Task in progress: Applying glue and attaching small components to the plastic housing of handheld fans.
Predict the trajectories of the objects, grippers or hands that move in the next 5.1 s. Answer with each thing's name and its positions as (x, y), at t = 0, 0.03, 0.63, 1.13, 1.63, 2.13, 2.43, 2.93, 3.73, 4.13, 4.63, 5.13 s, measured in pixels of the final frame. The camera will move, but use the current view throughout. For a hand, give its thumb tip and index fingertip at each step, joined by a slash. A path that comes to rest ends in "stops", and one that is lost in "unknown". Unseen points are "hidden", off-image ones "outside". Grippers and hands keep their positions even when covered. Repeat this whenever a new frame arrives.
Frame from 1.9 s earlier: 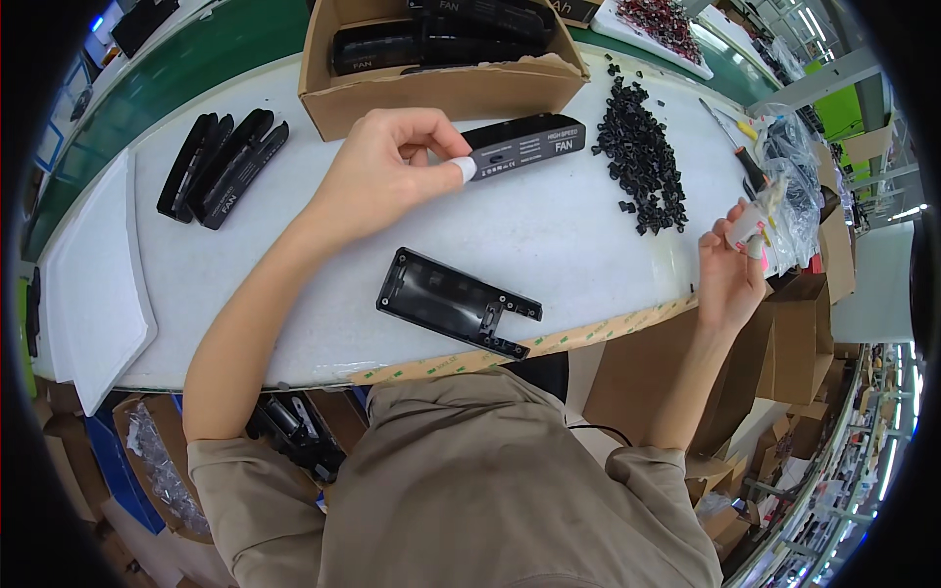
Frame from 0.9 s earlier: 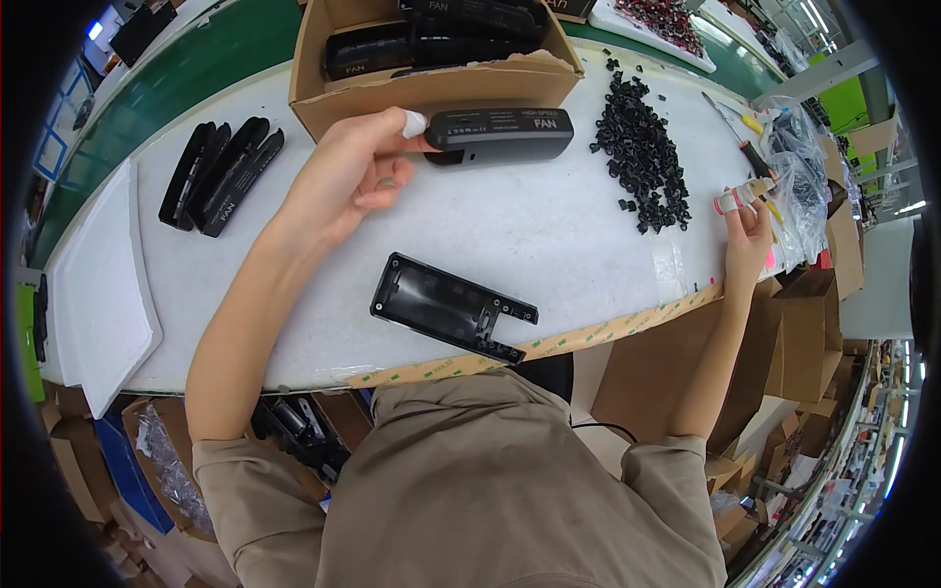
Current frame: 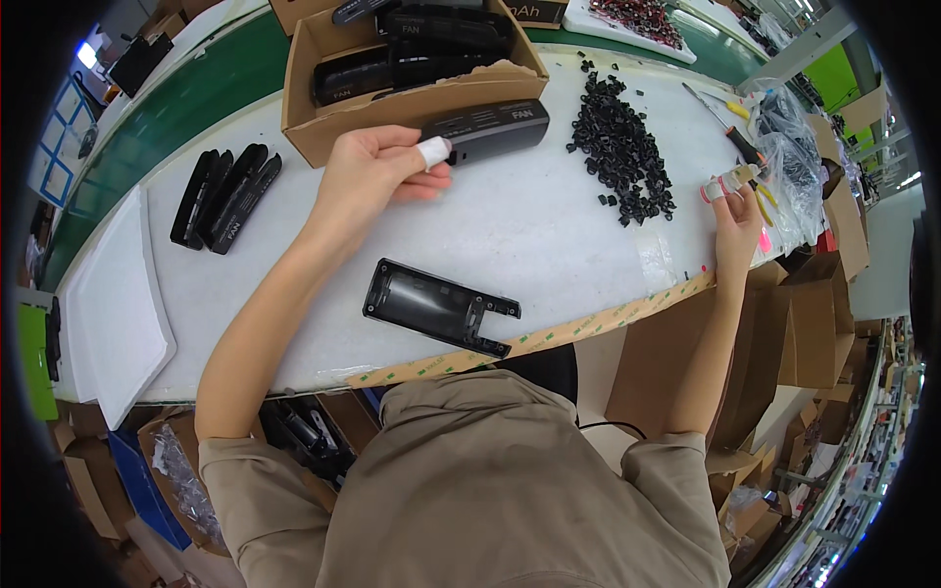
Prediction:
black plastic fan housing: (485, 131) (480, 132) (465, 146) stops
black plastic fan housing: (440, 306) (440, 306) (440, 306) (440, 306) (440, 306) (495, 265) (498, 251) (500, 247) (497, 244) (496, 245) (497, 248) (512, 254)
small black plastic component: hidden hidden hidden hidden hidden hidden hidden hidden (592, 233) (595, 231) (593, 228) (566, 234)
left hand: (443, 140)/(440, 145) (438, 141)/(436, 147) (407, 130)/(408, 150) (409, 137)/(396, 148) (405, 251)/(393, 178) (482, 303)/(514, 232) (485, 281)/(518, 216) (479, 281)/(516, 210) (478, 287)/(509, 208) (477, 289)/(510, 209) (478, 291)/(515, 210) (479, 288)/(538, 217)
right hand: (716, 190)/(724, 179) (715, 190)/(724, 179) (712, 191)/(724, 177) (711, 193)/(725, 177) (712, 193)/(723, 179) (710, 198)/(743, 179) (699, 222)/(709, 205) (608, 203)/(610, 195) (629, 229)/(600, 221) (619, 230)/(598, 221) (616, 234)/(607, 219) (577, 282)/(565, 263)

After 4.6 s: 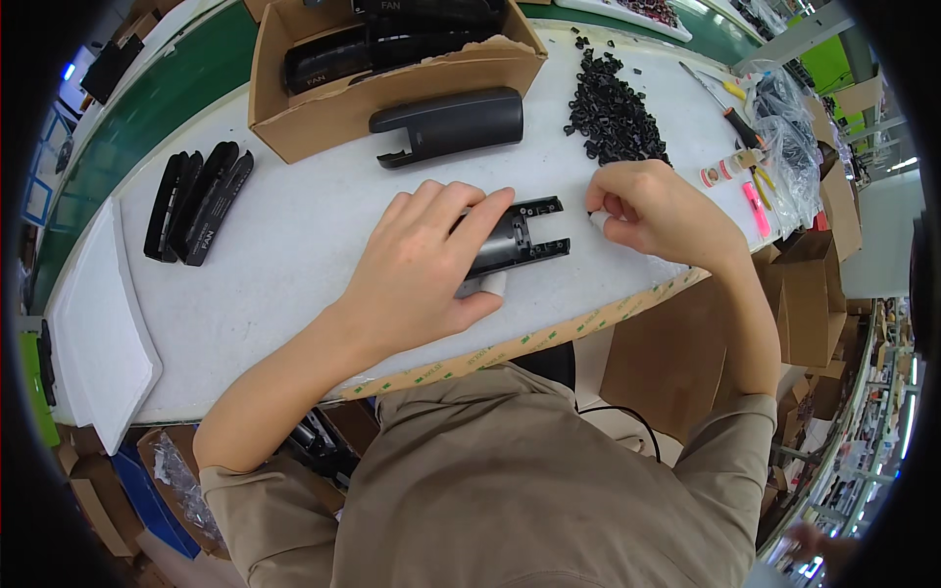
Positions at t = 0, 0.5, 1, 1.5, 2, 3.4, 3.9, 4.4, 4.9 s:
black plastic fan housing: (491, 241) (508, 248) (495, 245) (493, 248) (503, 246) (480, 233) (547, 257) (568, 243) (572, 253)
small glue bottle with red label: (728, 168) (728, 168) (728, 168) (746, 192) (661, 240) (749, 208) (739, 173) stops
small black plastic component: (591, 215) (564, 223) (531, 234) (529, 238) hidden (540, 237) (534, 209) (537, 217) (541, 224)
left hand: (472, 288)/(510, 200) (473, 285)/(536, 209) (472, 278)/(528, 204) (473, 282)/(518, 206) (471, 280)/(516, 226) (479, 318)/(487, 193) (482, 286)/(510, 247) (505, 274)/(505, 255) (502, 289)/(508, 280)
right hand: (615, 221)/(605, 206) (577, 275)/(565, 255) (737, 192)/(761, 192) (748, 204)/(740, 184) (671, 222)/(653, 218) (753, 218)/(737, 194) (721, 181)/(757, 161) (735, 191)/(780, 172) (665, 188)/(652, 178)

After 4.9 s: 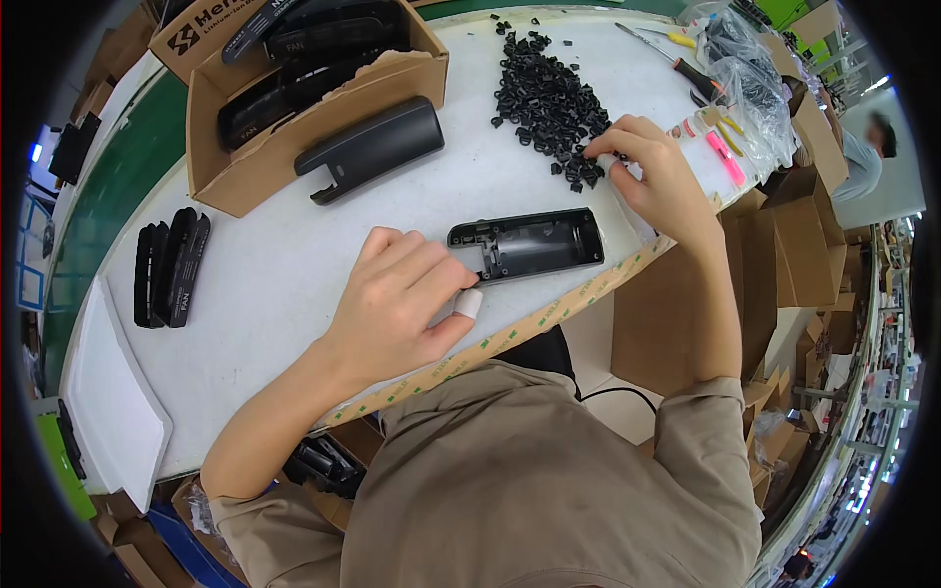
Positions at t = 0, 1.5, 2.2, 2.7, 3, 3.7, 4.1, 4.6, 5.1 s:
black plastic fan housing: (526, 245) (525, 235) (509, 227) (518, 231) (517, 229) (523, 233) (522, 230) (524, 232) (506, 210)
small glue bottle with red label: (691, 128) (691, 128) (691, 128) (691, 128) (691, 128) (665, 216) (597, 259) (585, 266) (676, 178)
small black plastic component: hidden (606, 162) (482, 267) (484, 258) (488, 257) hidden hidden hidden (483, 257)
left hand: (458, 296)/(458, 288) (453, 295)/(458, 277) (453, 295)/(449, 296) (453, 290)/(453, 288) (447, 289)/(454, 282) (453, 281)/(455, 287) (456, 283)/(455, 296) (458, 289)/(460, 296) (454, 278)/(447, 266)
right hand: (616, 158)/(600, 150) (621, 175)/(617, 166) (526, 285)/(503, 264) (627, 223)/(620, 192) (691, 155)/(733, 146) (704, 215)/(662, 182) (592, 248)/(595, 228) (562, 267)/(582, 236) (705, 195)/(682, 184)

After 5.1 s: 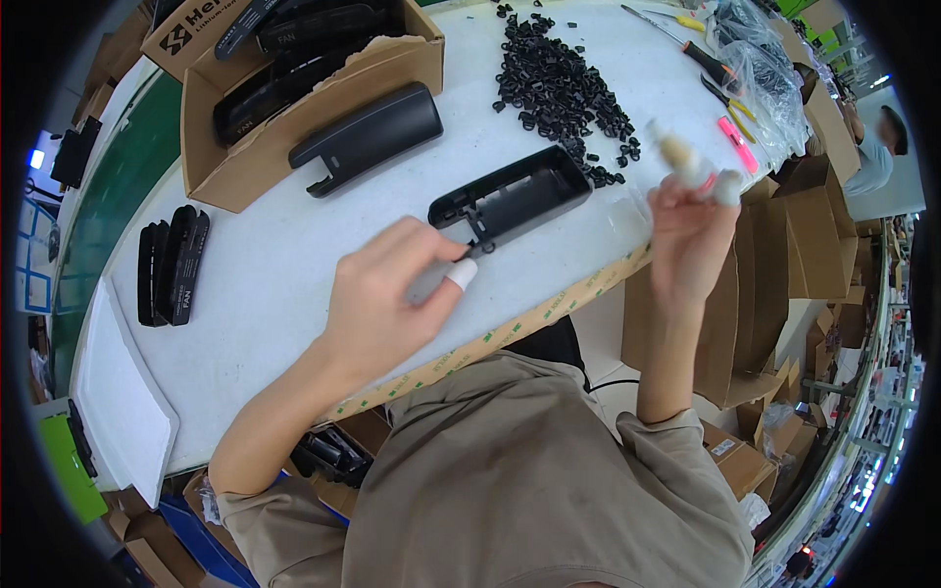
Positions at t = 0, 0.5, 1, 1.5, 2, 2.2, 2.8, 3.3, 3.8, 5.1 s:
black plastic fan housing: (368, 137) (368, 137) (368, 137) (368, 137) (368, 137) (368, 137) (368, 137) (368, 137) (368, 137) (427, 229)
black plastic fan housing: (510, 198) (503, 192) (499, 191) (500, 191) (449, 241) (313, 252) (259, 223) (254, 217) (254, 217) (257, 225)
small glue bottle with red label: (688, 165) (722, 104) (698, 101) (712, 125) (707, 126) (709, 127) (709, 126) (710, 127) (700, 125) (700, 125)
left hand: (457, 269)/(449, 257) (438, 235)/(433, 226) (433, 233)/(435, 223) (432, 231)/(435, 221) (349, 261)/(373, 268) (230, 282)/(253, 275) (190, 250)/(209, 249) (210, 267)/(206, 228) (230, 267)/(203, 220) (307, 259)/(317, 209)
right hand: (719, 183)/(694, 171) (709, 118)/(719, 98) (689, 120)/(714, 92) (690, 133)/(737, 108) (682, 131)/(755, 110) (684, 134)/(758, 113) (687, 136)/(757, 112) (689, 133)/(756, 110) (532, 229)/(513, 173) (530, 234)/(494, 181)

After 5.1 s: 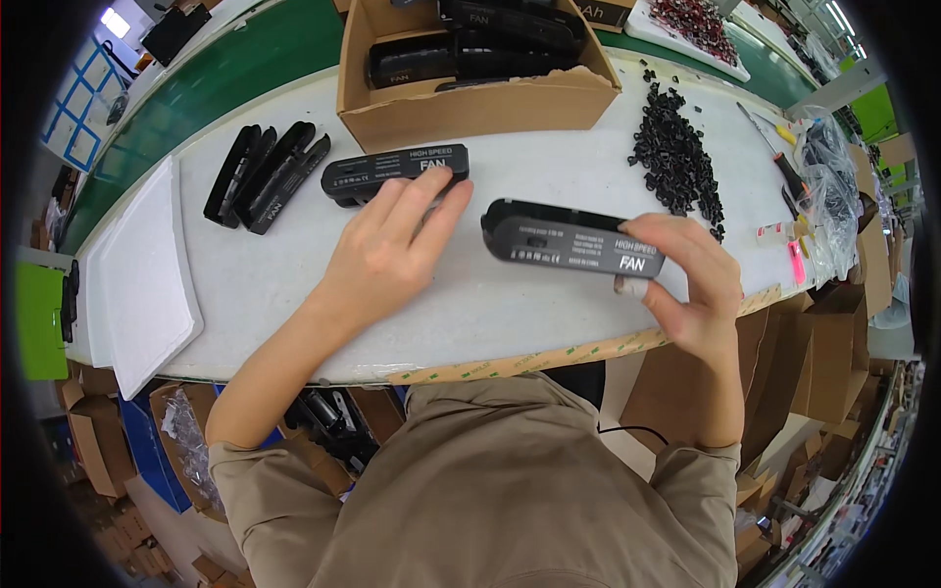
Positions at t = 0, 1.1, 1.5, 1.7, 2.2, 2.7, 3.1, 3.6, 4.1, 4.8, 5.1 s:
black plastic fan housing: (572, 241) (563, 269) (579, 218) (587, 167) (546, 148) (545, 152) (540, 156) (536, 140) (514, 148) (590, 186) (610, 241)
black plastic fan housing: (394, 172) (397, 155) (397, 156) (396, 156) (398, 156) (396, 156) (396, 156) (399, 156) (375, 161) (354, 160) (278, 76)
left hand: (422, 224)/(460, 183) (430, 232)/(459, 183) (432, 232)/(458, 181) (434, 231)/(458, 181) (432, 229)/(468, 176) (420, 215)/(450, 142) (420, 218)/(444, 138) (425, 220)/(447, 137) (425, 212)/(440, 130) (378, 225)/(413, 184) (264, 137)/(284, 73)
right hand: (633, 276)/(632, 224) (618, 309)/(614, 249) (627, 266)/(629, 208) (633, 200)/(626, 156) (603, 147)/(618, 116) (578, 185)/(583, 123) (595, 187)/(579, 128) (579, 171)/(585, 107) (557, 189)/(565, 119) (636, 217)/(649, 184) (651, 266)/(664, 234)

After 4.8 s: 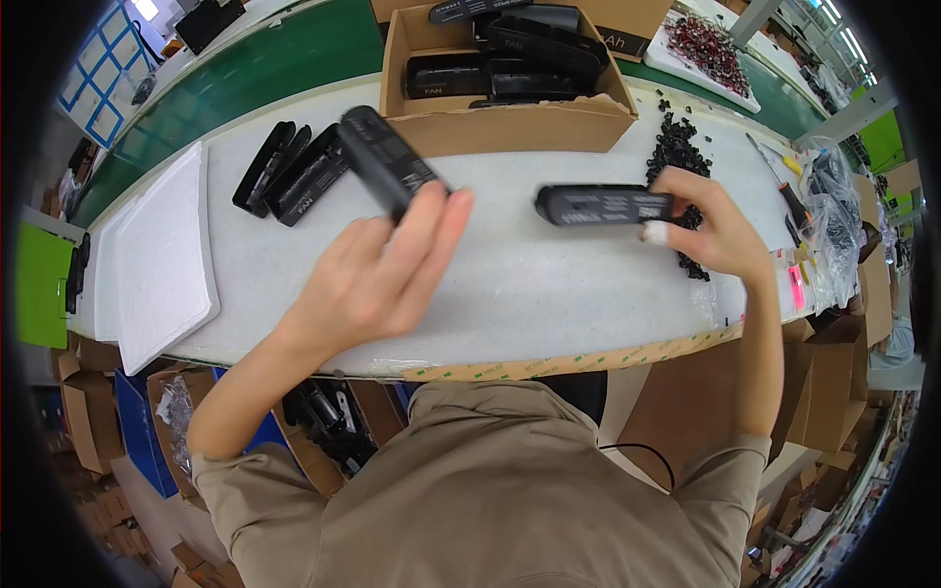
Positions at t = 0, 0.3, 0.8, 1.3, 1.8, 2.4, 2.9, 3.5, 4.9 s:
black plastic fan housing: (604, 206) (620, 256) (596, 269) (587, 265) (591, 263) (591, 261) (588, 258) (587, 257) (310, 277)
black plastic fan housing: (393, 165) (320, 77) (378, 77) (371, 88) (376, 85) (381, 81) (370, 57) (209, 178) (173, 209)
left hand: (407, 228)/(446, 191) (301, 134)/(328, 75) (338, 122)/(372, 80) (366, 72)/(364, 45) (359, 110)/(353, 80) (389, 133)/(370, 59) (401, 76)/(387, 48) (219, 212)/(214, 179) (344, 366)/(261, 342)
right hand: (645, 237)/(658, 207) (657, 284)/(670, 255) (626, 292)/(654, 251) (624, 289)/(629, 246) (624, 284)/(628, 241) (622, 285)/(627, 240) (620, 284)/(624, 240) (624, 284)/(625, 242) (346, 341)/(356, 327)

